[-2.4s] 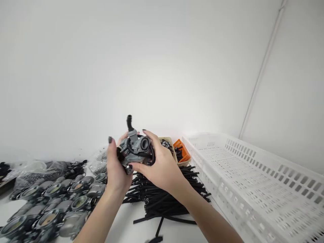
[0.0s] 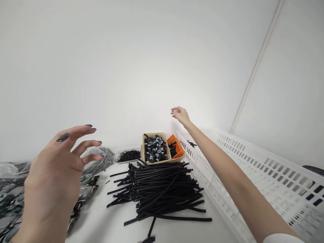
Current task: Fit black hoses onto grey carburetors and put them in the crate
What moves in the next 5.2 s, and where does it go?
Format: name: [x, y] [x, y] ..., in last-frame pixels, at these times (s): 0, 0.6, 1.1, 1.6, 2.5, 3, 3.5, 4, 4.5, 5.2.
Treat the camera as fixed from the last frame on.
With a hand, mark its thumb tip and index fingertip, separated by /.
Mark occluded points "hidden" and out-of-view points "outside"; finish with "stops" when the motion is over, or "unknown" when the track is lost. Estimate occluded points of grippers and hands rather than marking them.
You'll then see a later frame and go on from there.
metal cap with black rubber elbow: hidden [153, 140] [142, 180] outside outside [184, 231] outside outside outside outside
left hand: [71, 136]/[87, 132] [36, 142]/[54, 139] [40, 156]/[56, 157] outside outside outside outside/[149, 241] outside/[157, 231] outside/[158, 231] outside/[161, 236]
right hand: [172, 113]/[170, 111] [149, 138]/[151, 139] [144, 168]/[148, 173] outside outside/[173, 242] [187, 234]/[185, 222] outside outside outside/[173, 239] outside/[173, 241]

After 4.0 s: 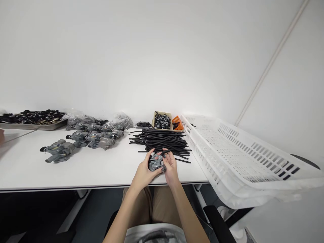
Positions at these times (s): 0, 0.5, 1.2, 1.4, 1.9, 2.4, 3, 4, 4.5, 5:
left hand: [161, 168]/[155, 149] [162, 167]/[155, 149] [161, 167]/[157, 151] [162, 167]/[157, 152] [162, 167]/[157, 153] stops
right hand: [164, 155]/[163, 150] [163, 157]/[162, 149] [164, 157]/[162, 149] [161, 158]/[162, 148] [164, 157]/[162, 156] [161, 158]/[162, 156] [162, 159]/[162, 154] [161, 159]/[162, 153] [162, 159]/[161, 154] [161, 159]/[160, 158]

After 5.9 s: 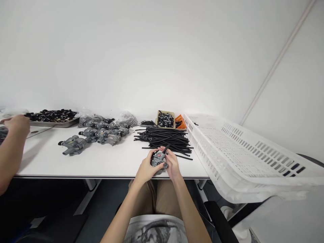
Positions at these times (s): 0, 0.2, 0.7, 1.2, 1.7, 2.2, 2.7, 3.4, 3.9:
grey carburetor: [158, 161] [158, 160] [158, 161] [159, 160] [159, 161] [159, 164] [158, 163] [132, 154] [134, 154]
metal cap with black rubber elbow: [166, 151] [164, 153] [165, 153] [166, 151] [166, 152] [165, 152] [162, 151] [123, 141] [127, 141]
left hand: [163, 164]/[159, 151] [163, 164]/[159, 151] [162, 164]/[159, 151] [162, 163]/[159, 151] [162, 164]/[159, 151] [156, 160]/[159, 148] [155, 162]/[156, 148] [125, 148]/[135, 145] [129, 148]/[137, 147]
right hand: [163, 153]/[164, 152] [162, 155]/[164, 153] [164, 154]/[161, 152] [167, 151]/[162, 149] [165, 151]/[162, 150] [166, 154]/[162, 149] [159, 154]/[156, 152] [165, 149]/[162, 148] [164, 144]/[160, 139]

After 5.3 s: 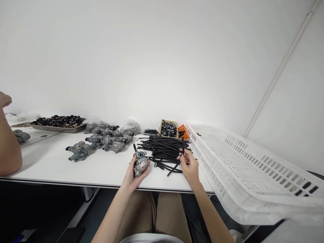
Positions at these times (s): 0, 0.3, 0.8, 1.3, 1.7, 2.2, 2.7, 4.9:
grey carburetor: [141, 164] [145, 164] [149, 164] [148, 164] [148, 164] [148, 165] [153, 170] [153, 170]
metal cap with black rubber elbow: [135, 149] [140, 151] [146, 152] [146, 152] [147, 152] [146, 153] [153, 156] [154, 158]
black rubber hose: [183, 150] [183, 153] [177, 166] [178, 166] [179, 165] [176, 168] [161, 172] [155, 172]
left hand: [137, 157]/[142, 156] [143, 157]/[142, 155] [150, 158]/[145, 155] [148, 158]/[146, 155] [147, 158]/[146, 155] [147, 157]/[146, 155] [146, 155]/[153, 157] [150, 160]/[149, 156]
right hand: [180, 154]/[179, 150] [165, 171]/[168, 173] [159, 169]/[158, 169] [159, 170]/[159, 170] [157, 172]/[159, 171] [155, 170]/[157, 171] [163, 161]/[163, 164] [164, 180]/[159, 181]

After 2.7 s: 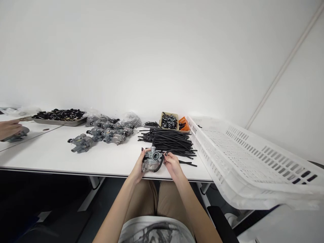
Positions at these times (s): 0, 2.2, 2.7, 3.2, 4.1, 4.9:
grey carburetor: [152, 161] [153, 161] [152, 161] [152, 161] [200, 112] [203, 128]
metal cap with black rubber elbow: [153, 147] [154, 149] [152, 148] [154, 150] [195, 107] hidden
black rubber hose: [161, 163] [154, 162] [158, 161] [159, 163] hidden hidden
left hand: [145, 147]/[152, 148] [150, 151]/[149, 147] [149, 151]/[148, 148] [148, 151]/[148, 147] [141, 143]/[144, 145] unknown
right hand: [163, 153]/[162, 155] [163, 170]/[159, 171] [156, 165]/[160, 157] [152, 164]/[157, 154] [196, 103]/[199, 102] [202, 119]/[204, 121]

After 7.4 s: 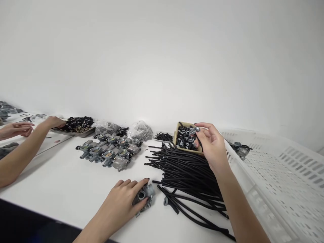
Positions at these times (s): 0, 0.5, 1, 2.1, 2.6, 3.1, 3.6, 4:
grey carburetor: [144, 196] [144, 196] [154, 189] [193, 134] [192, 131] [184, 127] [187, 130] [183, 130]
metal cap with black rubber elbow: [194, 132] [177, 143] [171, 156] [226, 128] [221, 126] [211, 119] [214, 125] [212, 123]
left hand: [145, 198]/[147, 179] [139, 225]/[147, 177] [152, 189]/[158, 178] [201, 143]/[191, 121] [195, 139]/[192, 132] [188, 134]/[182, 126] [190, 137]/[183, 130] [188, 137]/[181, 131]
right hand: [195, 129]/[195, 127] [176, 146]/[176, 142] [172, 158]/[168, 156] [220, 131]/[221, 118] [213, 120]/[209, 125] [209, 122]/[201, 116] [208, 126]/[203, 120] [206, 127]/[203, 122]

